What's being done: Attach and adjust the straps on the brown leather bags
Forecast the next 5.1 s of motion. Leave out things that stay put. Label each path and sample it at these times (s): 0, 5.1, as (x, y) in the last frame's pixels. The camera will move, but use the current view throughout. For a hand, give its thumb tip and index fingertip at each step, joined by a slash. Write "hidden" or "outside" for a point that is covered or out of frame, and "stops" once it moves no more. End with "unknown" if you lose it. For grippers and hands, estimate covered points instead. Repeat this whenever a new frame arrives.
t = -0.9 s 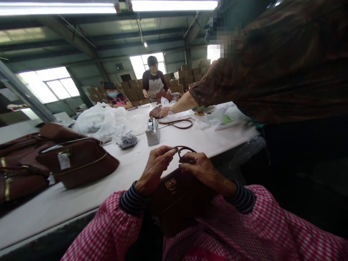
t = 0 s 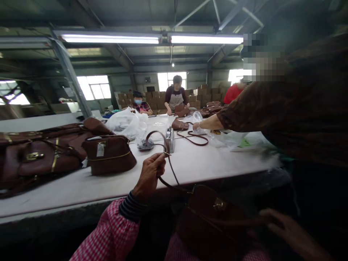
brown leather bag with shoulder strap and gold clasp: (212, 223) (205, 226)
left hand: (168, 154)/(168, 158) (176, 204)/(178, 193)

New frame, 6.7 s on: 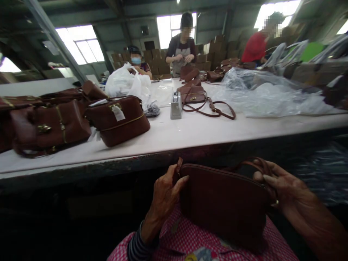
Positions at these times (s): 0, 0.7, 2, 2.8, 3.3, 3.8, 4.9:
brown leather bag with shoulder strap and gold clasp: (224, 205) (225, 196) (207, 193) (205, 173) (207, 173) (209, 181) (206, 187)
left hand: (185, 176)/(182, 168) (230, 167)/(222, 153) (187, 166)/(183, 156) (182, 158)/(178, 153) (227, 101)/(217, 100) (188, 118)/(184, 123) (197, 142)/(192, 154)
right hand: (262, 174)/(257, 161) (245, 144)/(241, 125) (288, 162)/(282, 166) (299, 86)/(312, 88) (232, 82)/(241, 74) (224, 143)/(220, 146) (228, 129)/(226, 124)

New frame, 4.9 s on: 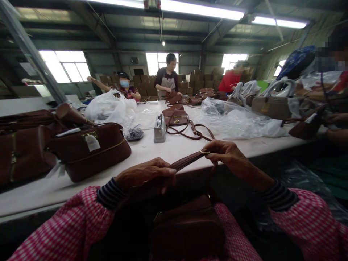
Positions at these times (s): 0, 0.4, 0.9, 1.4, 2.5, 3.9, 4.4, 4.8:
brown leather bag with shoulder strap and gold clasp: (188, 231) (190, 235) (187, 234) (196, 229) (197, 219) (194, 228) (193, 228) (191, 229)
left hand: (176, 173)/(173, 187) (175, 157)/(172, 161) (211, 144)/(204, 144) (206, 155)/(197, 160) (214, 168)/(211, 167) (219, 171)/(214, 166) (216, 162)/(211, 167) (199, 168)/(195, 174)
right hand: (206, 157)/(204, 152) (213, 154)/(210, 152) (210, 150)/(211, 143) (207, 160)/(209, 157) (212, 169)/(207, 167) (218, 150)/(217, 147) (213, 155)/(210, 157) (228, 151)/(226, 156)

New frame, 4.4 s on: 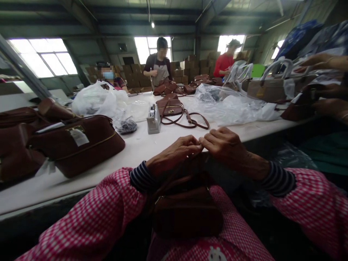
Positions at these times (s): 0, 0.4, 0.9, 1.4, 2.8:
brown leather bag with shoulder strap and gold clasp: (186, 210) (186, 211) (195, 213) (190, 213) (190, 212)
left hand: (208, 147)/(203, 153) (192, 155)/(188, 161) (217, 164)/(215, 160) (207, 164)/(205, 167) (162, 194)/(162, 198)
right hand: (205, 141)/(204, 144) (221, 137)/(220, 142) (225, 129)/(222, 135) (218, 154)/(207, 145) (205, 160)/(203, 163)

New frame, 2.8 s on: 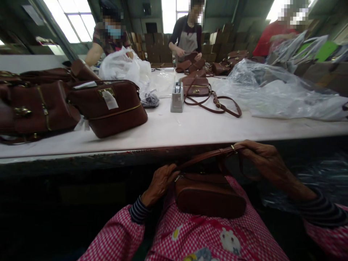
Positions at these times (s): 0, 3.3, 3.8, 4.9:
brown leather bag with shoulder strap and gold clasp: (209, 194) (210, 202) (230, 207) (208, 199)
left hand: (180, 171)/(179, 174) (190, 119)/(191, 132) (175, 116)/(170, 123) (162, 133)/(170, 133)
right hand: (238, 149)/(232, 152) (225, 168)/(213, 172) (247, 196)/(227, 173) unknown

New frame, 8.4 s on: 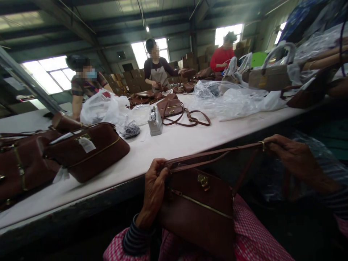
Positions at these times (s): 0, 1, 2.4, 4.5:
brown leather bag with shoulder strap and gold clasp: (198, 210) (166, 172) (176, 163) (176, 169)
left hand: (171, 165)/(170, 165) (158, 137)/(156, 138) (145, 116)/(142, 122) (163, 142)/(161, 145)
right hand: (267, 144)/(263, 146) (224, 122)/(221, 123) (182, 153)/(184, 147) (235, 134)/(235, 135)

